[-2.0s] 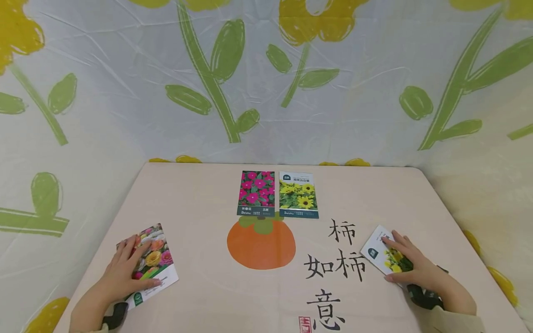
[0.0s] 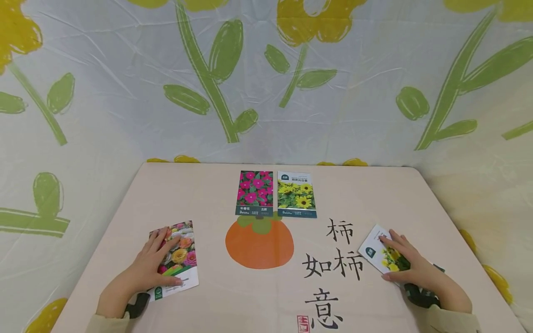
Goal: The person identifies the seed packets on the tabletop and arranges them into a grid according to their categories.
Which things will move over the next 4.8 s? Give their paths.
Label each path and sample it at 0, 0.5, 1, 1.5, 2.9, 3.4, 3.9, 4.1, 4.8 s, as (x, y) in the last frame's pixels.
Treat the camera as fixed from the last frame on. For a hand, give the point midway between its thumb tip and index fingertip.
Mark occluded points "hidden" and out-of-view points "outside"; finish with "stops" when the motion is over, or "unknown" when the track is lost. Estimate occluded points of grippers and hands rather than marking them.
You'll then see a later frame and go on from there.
seed packet with multicolored rose-like flowers: (173, 259) (178, 259) (184, 260) (186, 260) (195, 260) (199, 260) (204, 259) (204, 259) (211, 259)
left hand: (190, 260) (194, 261) (199, 261) (202, 261) (211, 262) (215, 262) (220, 261) (221, 260) unknown

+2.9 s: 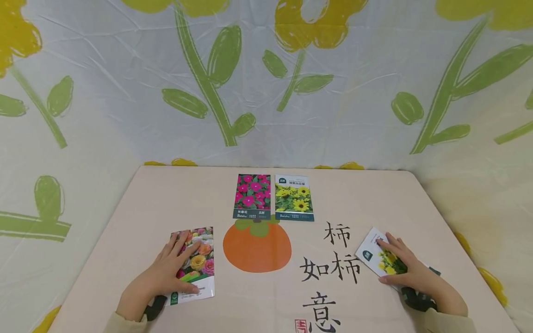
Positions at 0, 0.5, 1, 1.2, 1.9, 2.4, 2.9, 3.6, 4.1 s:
seed packet with multicolored rose-like flowers: (192, 264) (196, 263) (201, 262) (202, 262) (208, 262) (213, 262) hidden hidden (226, 261)

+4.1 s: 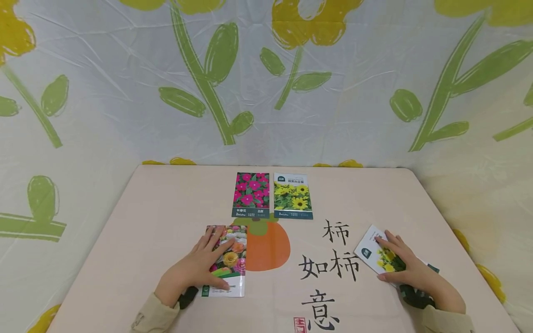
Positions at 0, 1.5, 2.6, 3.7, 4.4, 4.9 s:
seed packet with multicolored rose-like flowers: (225, 260) (235, 259) hidden hidden (249, 255) (249, 255)

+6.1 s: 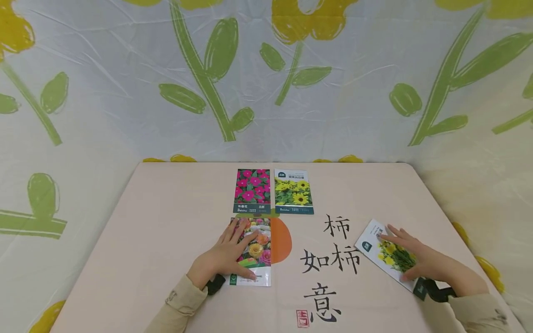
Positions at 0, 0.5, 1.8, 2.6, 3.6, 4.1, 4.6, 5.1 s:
white seed packet with yellow flowers and green stems: (395, 258) (394, 258) (387, 257) (386, 257) (379, 257) (373, 256) (370, 256) (368, 255)
right hand: (397, 258) (393, 259) (381, 256) (381, 256) (376, 255) (370, 254) (366, 252) (365, 250)

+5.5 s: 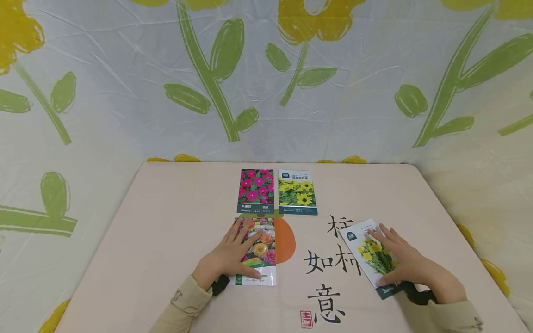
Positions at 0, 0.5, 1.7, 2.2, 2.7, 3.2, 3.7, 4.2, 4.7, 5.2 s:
white seed packet with yellow flowers and green stems: (371, 256) (372, 257) (361, 258) (352, 257) (344, 256) (338, 256) (332, 256) (326, 255) (321, 254) (317, 253)
right hand: (380, 256) (378, 258) (363, 260) (355, 259) (347, 258) (340, 257) (333, 256) (326, 254) (317, 255) (313, 254)

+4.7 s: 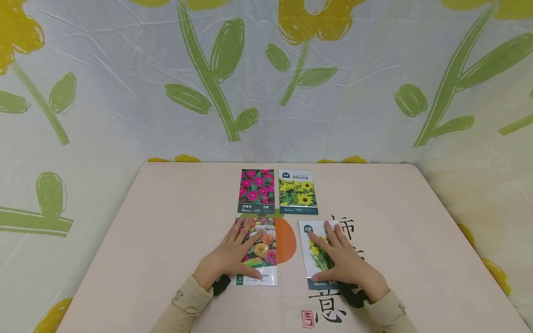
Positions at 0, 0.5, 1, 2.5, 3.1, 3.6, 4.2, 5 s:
white seed packet with yellow flowers and green stems: (322, 254) (318, 254) hidden (304, 251) stops

